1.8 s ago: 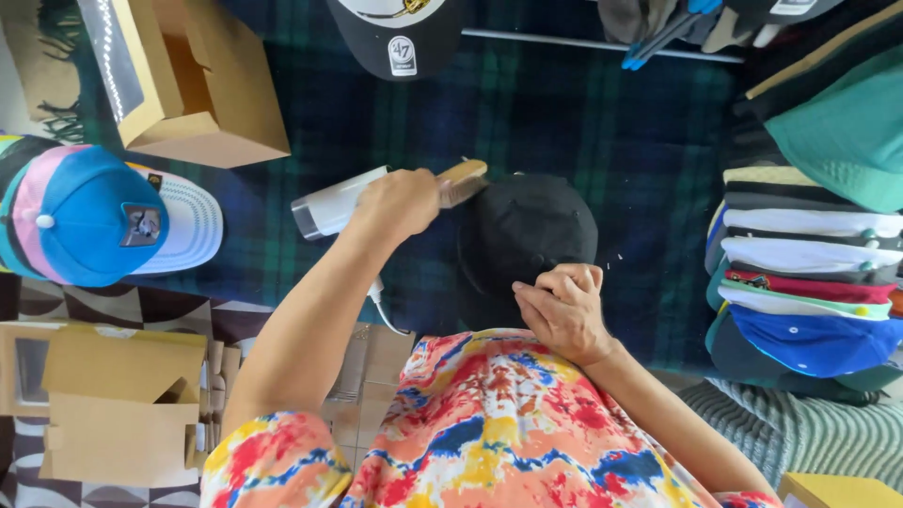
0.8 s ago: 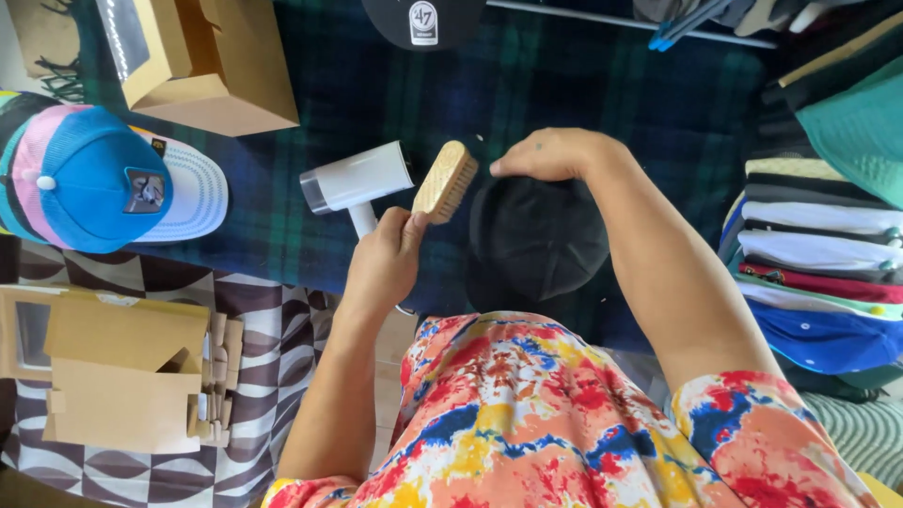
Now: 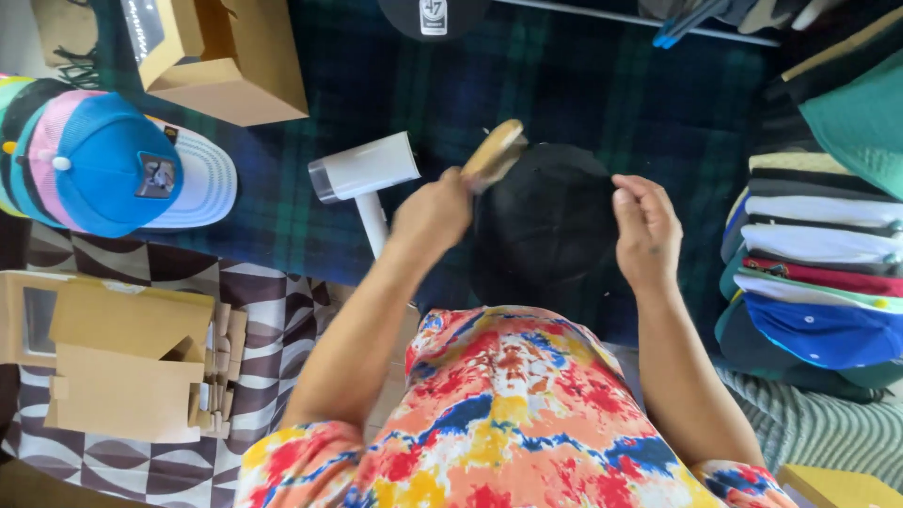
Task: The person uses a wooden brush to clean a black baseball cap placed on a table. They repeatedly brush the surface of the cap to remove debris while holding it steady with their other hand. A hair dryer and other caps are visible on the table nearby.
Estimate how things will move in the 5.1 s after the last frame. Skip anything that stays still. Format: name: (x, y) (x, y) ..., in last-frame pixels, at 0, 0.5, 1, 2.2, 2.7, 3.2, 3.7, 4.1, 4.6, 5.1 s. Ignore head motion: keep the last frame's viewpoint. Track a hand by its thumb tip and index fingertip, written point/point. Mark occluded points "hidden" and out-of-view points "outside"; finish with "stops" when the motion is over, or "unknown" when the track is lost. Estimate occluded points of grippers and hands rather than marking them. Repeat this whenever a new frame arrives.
wooden brush: (488, 159) (498, 205) (498, 215) (593, 164) (559, 215) (497, 243) (503, 219) (494, 238) (439, 260) (410, 238)
left hand: (470, 190)/(457, 193) (480, 246)/(470, 255) (480, 253)/(472, 260) (556, 186)/(521, 185) (529, 260)/(505, 259) (486, 284)/(477, 290) (493, 268)/(478, 279) (488, 281)/(475, 287) (412, 282)/(408, 280) (394, 259)/(395, 256)
right hand: (622, 194)/(617, 179) (590, 201)/(594, 170) (591, 199)/(594, 170) (638, 213)/(628, 195) (609, 186)/(610, 166) (603, 185)/(602, 163) stops

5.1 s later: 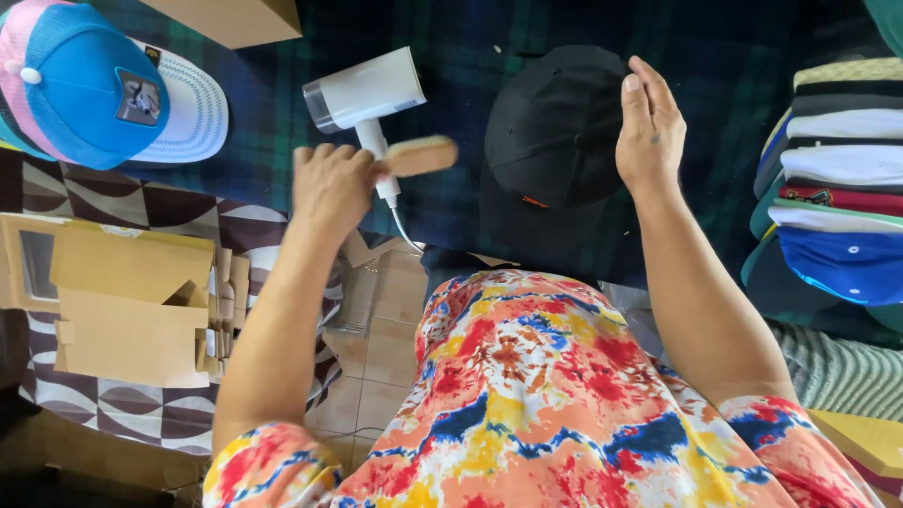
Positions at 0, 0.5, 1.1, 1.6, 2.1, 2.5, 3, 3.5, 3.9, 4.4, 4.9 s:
wooden brush: (412, 158) (385, 149) (482, 229) (639, 230) (605, 232) (524, 227) (545, 239) (562, 219) (634, 176) (659, 43) (651, 19)
left hand: (395, 181)/(397, 179) (368, 181)/(353, 190) (436, 221)/(446, 212) (484, 189)/(487, 199) (485, 186)/(487, 197) (497, 223)/(501, 216) (498, 221)/(501, 216) (487, 228)/(491, 223) (495, 219)/(475, 206) (588, 204)/(594, 191) (608, 185)/(621, 173)
right hand: (630, 78)/(630, 61) (638, 101)/(647, 90) (524, 253)/(524, 259) (663, 254)/(662, 263) (635, 243)/(636, 248) (569, 251)/(572, 242) (592, 265)/(594, 260) (620, 247)/(631, 241) (675, 216)/(683, 206) (682, 110)/(691, 76) (679, 63)/(676, 42)

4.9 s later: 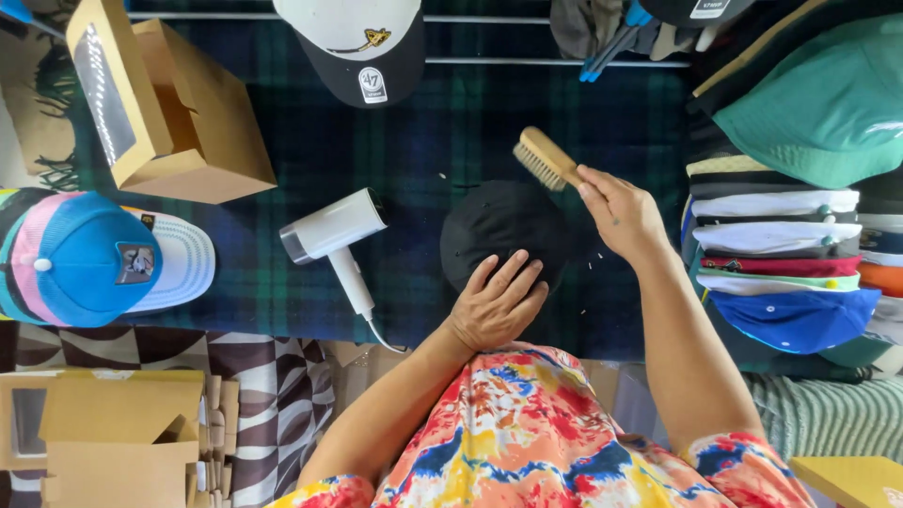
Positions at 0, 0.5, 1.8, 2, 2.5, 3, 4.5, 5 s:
wooden brush: (552, 161) (540, 178) (564, 202) (582, 189) (537, 202) (560, 232) (588, 239) (582, 252)
left hand: (538, 301)/(547, 289) (547, 284)/(541, 281) (525, 255)/(510, 234) (524, 252)/(500, 229) (523, 252)/(493, 207) (515, 172)/(516, 177) (511, 172)/(512, 177) (508, 175)/(515, 176)
right hand: (579, 191)/(575, 174) (576, 192)/(571, 185) (581, 228)/(573, 217) (597, 238)/(597, 212) (569, 238)/(563, 215) (589, 272)/(594, 244) (591, 277)/(593, 258) (585, 293)/(581, 279)

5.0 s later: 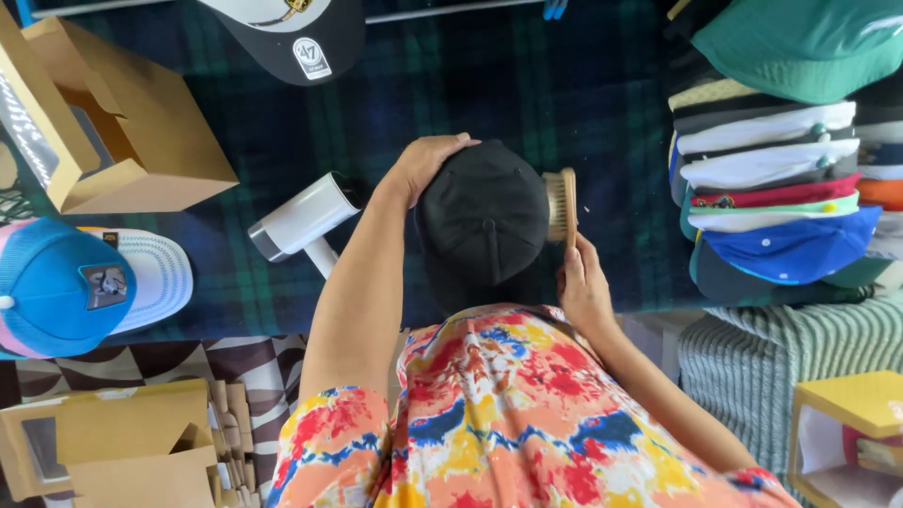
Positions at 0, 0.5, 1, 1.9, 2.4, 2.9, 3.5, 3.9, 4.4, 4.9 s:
wooden brush: (564, 210) (567, 208) (571, 219) (509, 183) (558, 184) (578, 214) (438, 151) (458, 118) (451, 126) (475, 114)
left hand: (471, 140)/(481, 140) (469, 133)/(474, 137) (453, 140)/(477, 140) (465, 132)/(477, 136) (465, 132)/(481, 131) (465, 127)/(474, 129) (447, 191)/(422, 157) (459, 128)/(453, 109) (451, 120)/(441, 130) (462, 129)/(453, 126)
right hand: (570, 253)/(567, 238) (581, 259)/(589, 231) (574, 259)/(578, 240) (555, 206)/(548, 186) (581, 217)/(574, 205) (587, 250)/(585, 240) (463, 250)/(461, 233) (465, 246)/(466, 245) stops

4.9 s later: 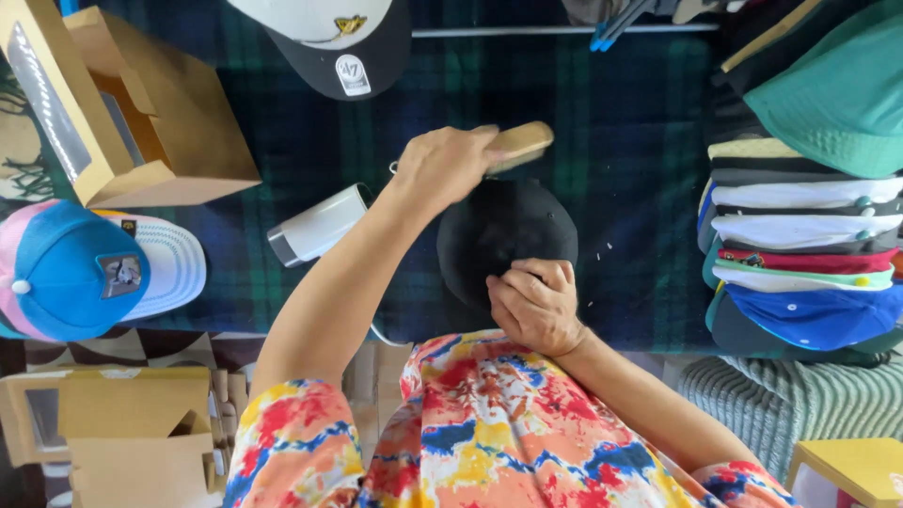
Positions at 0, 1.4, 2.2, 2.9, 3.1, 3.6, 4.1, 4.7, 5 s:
wooden brush: (512, 148) (468, 252) (420, 264) (480, 247) (428, 282) (456, 200) (528, 170) (417, 283) (504, 282)
left hand: (498, 164)/(487, 156) (459, 294)/(439, 256) (424, 300)/(408, 275) (466, 294)/(449, 260) (430, 305)/(417, 285) (430, 236)/(422, 203) (490, 186)/(495, 169) (421, 317)/(400, 283) (484, 323)/(477, 299)
right hand: (492, 292)/(491, 286) (518, 281)/(513, 284) (522, 248)/(519, 215) (540, 236)/(534, 213) (542, 237)/(532, 216) (542, 234)/(539, 221) (540, 235)/(536, 223) (560, 224)/(553, 212) (544, 222)/(537, 195)

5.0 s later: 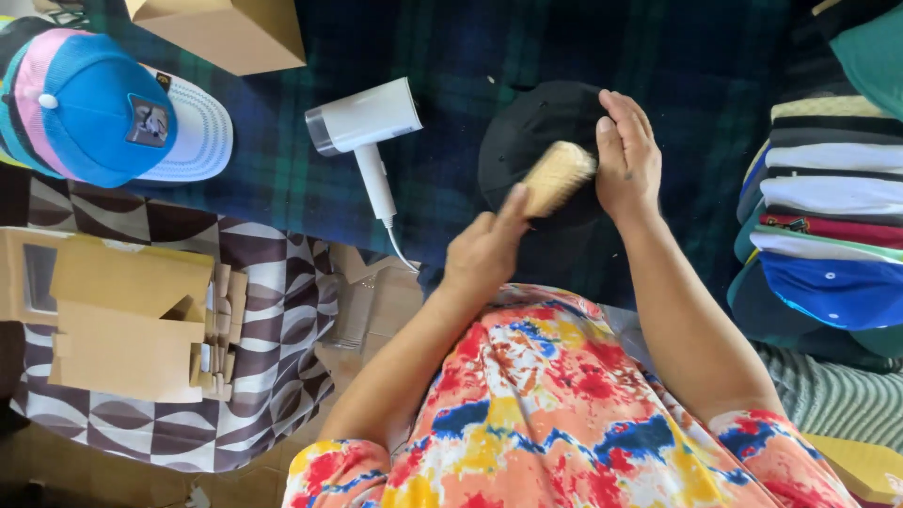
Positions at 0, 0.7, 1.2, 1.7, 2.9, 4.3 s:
wooden brush: (549, 185) (477, 209) (442, 222) (500, 264) (669, 213) (675, 166)
left hand: (516, 231)/(519, 196) (473, 253)/(451, 220) (476, 240)/(483, 245) (442, 227)/(471, 220) (489, 226)/(485, 224) (481, 217)/(470, 211)
right hand: (607, 121)/(603, 97) (608, 120)/(605, 95) (480, 282)/(480, 234) (524, 279)/(538, 289) (673, 238)/(685, 248) (663, 202)/(677, 212)

